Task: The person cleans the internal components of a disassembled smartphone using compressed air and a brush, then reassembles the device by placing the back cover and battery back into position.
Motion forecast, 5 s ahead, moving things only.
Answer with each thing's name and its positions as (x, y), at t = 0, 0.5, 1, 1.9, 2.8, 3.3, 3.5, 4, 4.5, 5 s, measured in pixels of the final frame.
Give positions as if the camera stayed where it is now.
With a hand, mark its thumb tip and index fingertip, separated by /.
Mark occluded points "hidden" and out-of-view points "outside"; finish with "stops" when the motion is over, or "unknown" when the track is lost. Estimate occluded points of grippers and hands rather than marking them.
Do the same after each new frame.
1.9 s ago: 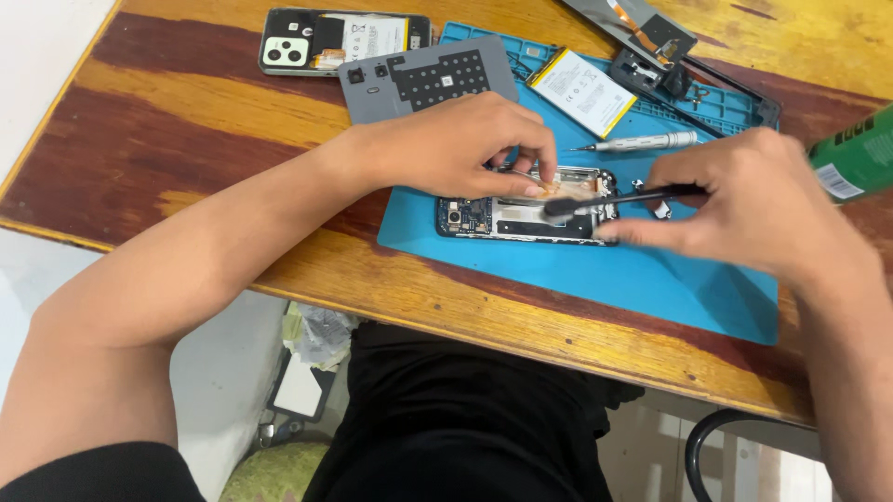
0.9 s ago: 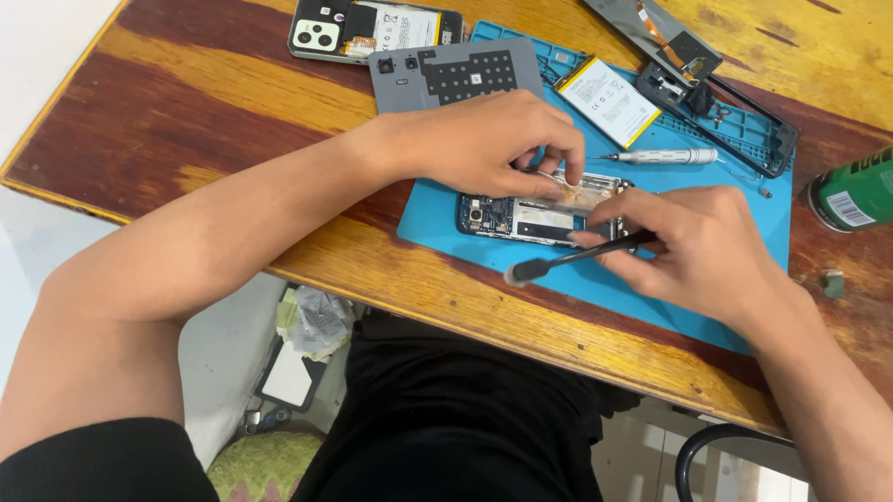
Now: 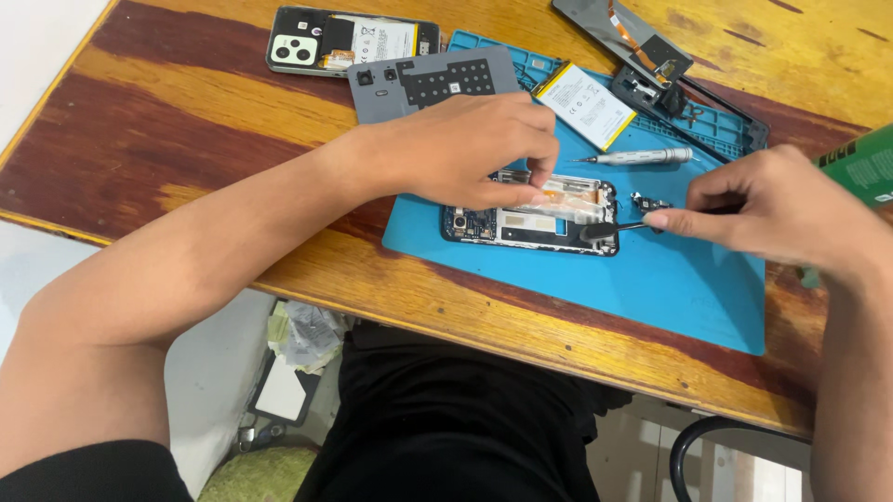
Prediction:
black cleaning brush: (670, 219) (688, 221) (678, 228) (655, 236) (625, 231) (668, 222) (635, 234) (675, 237) (673, 238) (702, 255)
left hand: (533, 199)/(528, 180) (532, 203)/(521, 181) (545, 203)/(536, 179) (556, 224)/(552, 192) (559, 218)/(561, 185) (552, 215)/(544, 186) (542, 212)/(548, 183) (542, 209)/(542, 180) (546, 217)/(545, 187) (540, 255)/(538, 201)
right hand: (647, 230)/(704, 245) (648, 238)/(708, 250) (641, 247)/(698, 251) (607, 253)/(666, 246) (596, 242)/(649, 225) (624, 244)/(680, 235) (621, 240)/(661, 229) (643, 251)/(695, 256) (630, 249)/(687, 249) (679, 299)/(711, 273)

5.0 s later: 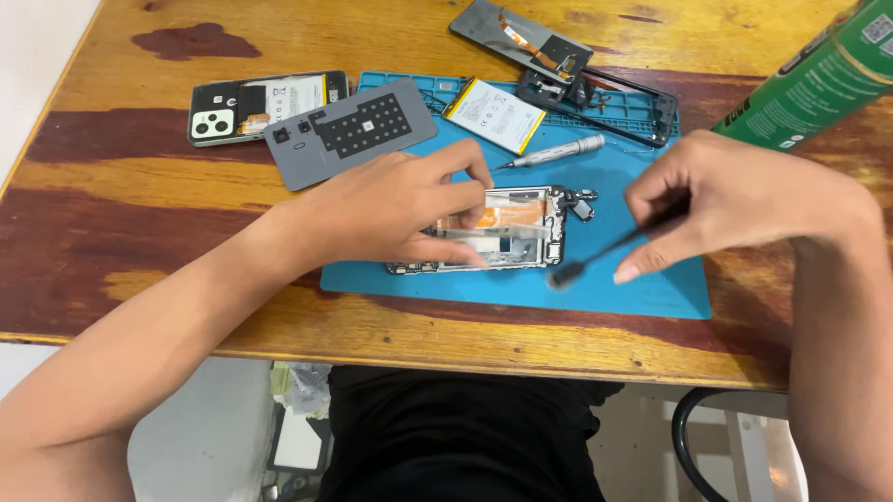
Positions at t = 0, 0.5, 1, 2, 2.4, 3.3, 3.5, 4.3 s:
black cleaning brush: (642, 231) (565, 269) (534, 273) (556, 128) (570, 132) (543, 169) stops
open phone chassis with circuit board: (477, 230) (476, 234) (479, 236) (490, 238) (490, 238) (490, 238) (490, 238) (503, 245)
gray phone back cover: (350, 132) (350, 132) (350, 132) (350, 132) (374, 109) (416, 130) (413, 135) (421, 162)
phone screen panel with orange cable: (520, 40) (520, 40) (520, 40) (520, 40) (520, 40) (520, 40) (520, 40) (515, 18)
left hand: (474, 268)/(461, 218) (447, 311)/(451, 238) (447, 319)/(449, 267) (447, 190)/(425, 143) (396, 150)/(372, 111) (421, 166)/(415, 139) (427, 169)/(424, 138) (505, 287)/(492, 241)
right hand: (623, 280)/(650, 248) (557, 321)/(524, 255) (544, 300)/(515, 257) (602, 141)/(613, 122) (599, 146)/(610, 131) (591, 87)/(607, 50) (560, 49)/(591, 13) (507, 46)/(532, 21)

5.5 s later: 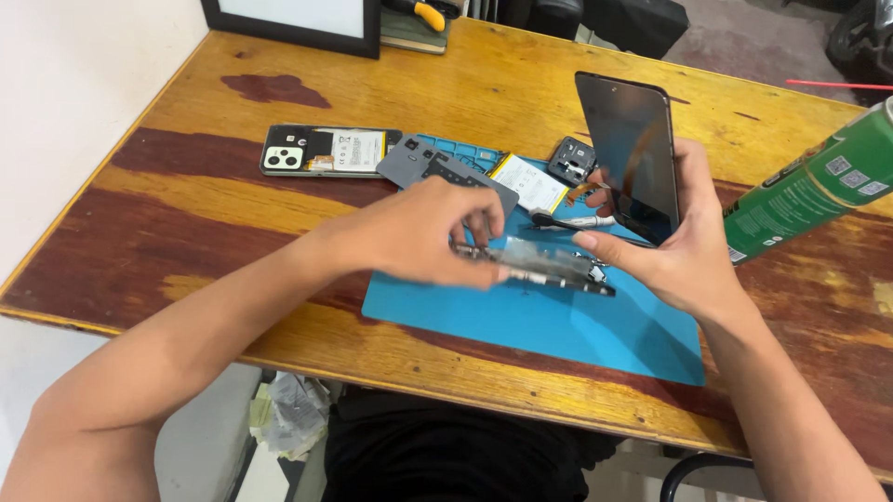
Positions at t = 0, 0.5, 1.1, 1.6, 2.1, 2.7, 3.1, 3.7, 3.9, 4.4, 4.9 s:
open phone chassis with circuit board: (530, 265) (532, 223) (510, 195) (515, 185) (519, 182) (514, 182) (490, 164) (537, 194) (537, 195) (546, 187) (548, 186)
phone screen panel with orange cable: (629, 156) (627, 154) (661, 135) (571, 159) (592, 150) (571, 175) (543, 193) (539, 190) (540, 190) (548, 183) (548, 183)
left hand: (493, 287)/(486, 239) (498, 186)/(496, 217) (489, 163)/(491, 176) (482, 143)/(491, 159) (489, 147)/(496, 159) (488, 145)/(496, 165) (477, 129)/(495, 168) (481, 139)/(514, 161) (484, 143)/(514, 164) (500, 182)/(523, 168) (497, 173)/(524, 171)
right hand: (580, 244)/(635, 155) (580, 231)/(618, 156) (666, 176)/(667, 138) (591, 216)/(604, 161) (606, 209)/(618, 154) (587, 220)/(606, 160) (549, 238)/(585, 167) (534, 252)/(569, 173) (533, 252)/(568, 173) (534, 245)/(574, 170) (538, 237)/(578, 170)

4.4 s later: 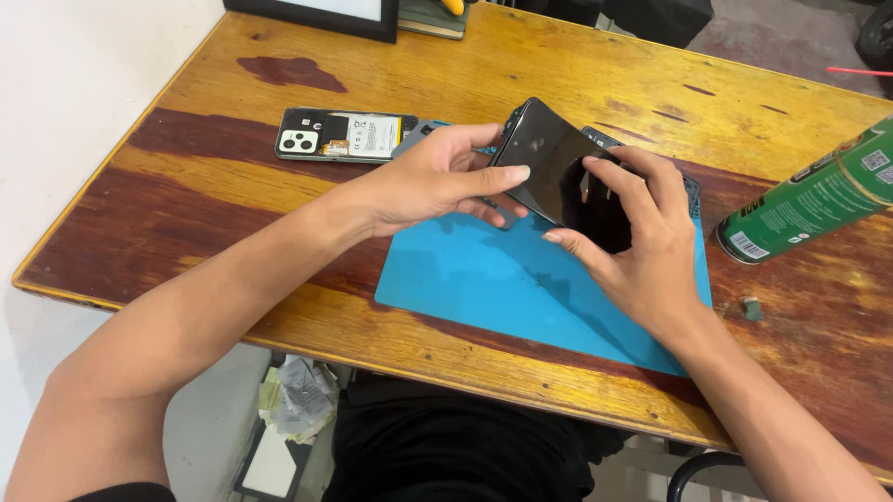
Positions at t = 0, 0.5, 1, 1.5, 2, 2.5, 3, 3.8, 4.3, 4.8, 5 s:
open phone chassis with circuit board: (564, 179) (565, 178) (563, 183) (563, 180) (570, 146) (570, 154) (564, 156) (560, 182) (554, 205) (527, 232) (513, 254)
phone screen panel with orange cable: (568, 174) (569, 174) (567, 179) (567, 176) (571, 141) (570, 150) (564, 152) hidden hidden hidden hidden
left hand: (518, 172)/(540, 159) (515, 163)/(541, 162) (513, 160)/(541, 165) (506, 155)/(534, 165) (488, 131)/(516, 134) (496, 136)/(520, 152) (496, 145)/(514, 151) (462, 158)/(513, 163) (470, 170)/(522, 177) (478, 175)/(489, 184) (468, 230)/(475, 223)
right hand: (549, 238)/(594, 162) (553, 230)/(598, 162) (557, 231)/(596, 163) (566, 228)/(621, 149) (670, 147)/(627, 176) (675, 147)/(627, 167) (659, 149)/(622, 184) (620, 215)/(646, 198) (579, 262)/(599, 163) (548, 294)/(564, 204) (537, 321)/(543, 220)

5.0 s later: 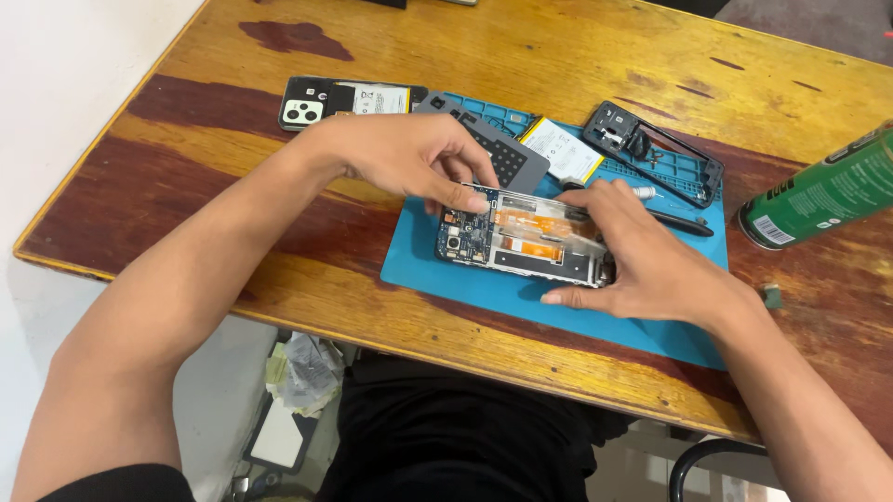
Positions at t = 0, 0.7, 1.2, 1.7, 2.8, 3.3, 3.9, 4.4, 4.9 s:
open phone chassis with circuit board: (527, 236) (532, 255) (529, 258) (533, 259) (527, 257) (529, 258) (532, 253) (539, 262) (535, 263)
left hand: (482, 209)/(488, 202) (487, 239)/(495, 213) (477, 263)/(489, 214) (447, 281)/(479, 211) (450, 286)/(474, 211) (452, 288)/(447, 222) (459, 288)/(449, 217) (461, 289)/(452, 216) (459, 291)/(460, 215)
right hand: (550, 306)/(560, 201) (570, 313)/(559, 213) (562, 320)/(553, 219) (543, 306)/(538, 225) (509, 302)/(504, 241) (507, 302)/(515, 213) (497, 289)/(521, 228) (519, 230)/(521, 224) (520, 238)/(516, 236)

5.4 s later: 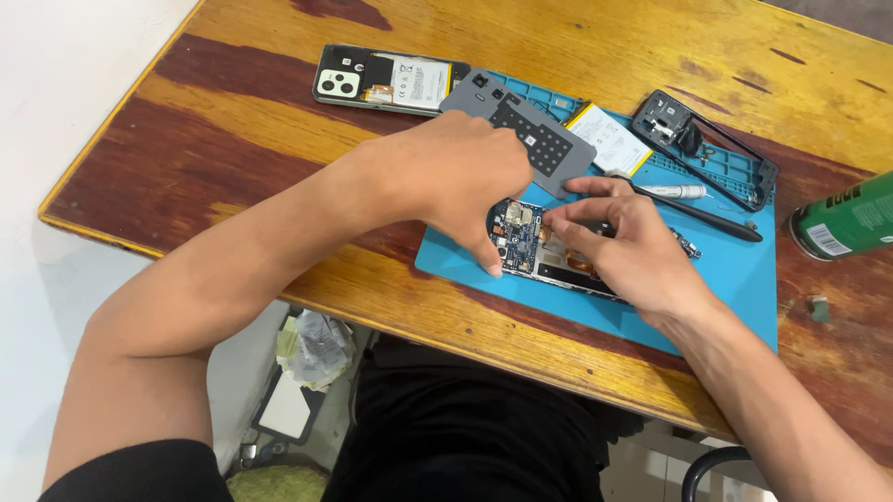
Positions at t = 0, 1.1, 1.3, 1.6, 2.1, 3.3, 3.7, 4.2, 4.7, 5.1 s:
left hand: (485, 275)/(473, 197) (485, 272)/(484, 195) (483, 272)/(493, 194) (484, 266)/(504, 191) (482, 257)/(504, 194) (485, 257)/(510, 203) (485, 258)/(510, 208) (501, 262)/(529, 217) (509, 261)/(536, 227) (502, 233)/(535, 198)
right hand: (556, 227)/(546, 227) (542, 275)/(545, 196) (540, 276)/(537, 206) (538, 274)/(532, 206) (537, 276)/(532, 207) (524, 282)/(538, 211) (526, 283)/(538, 216) (560, 285)/(561, 233) (579, 253)/(586, 233) (575, 270)/(546, 244)

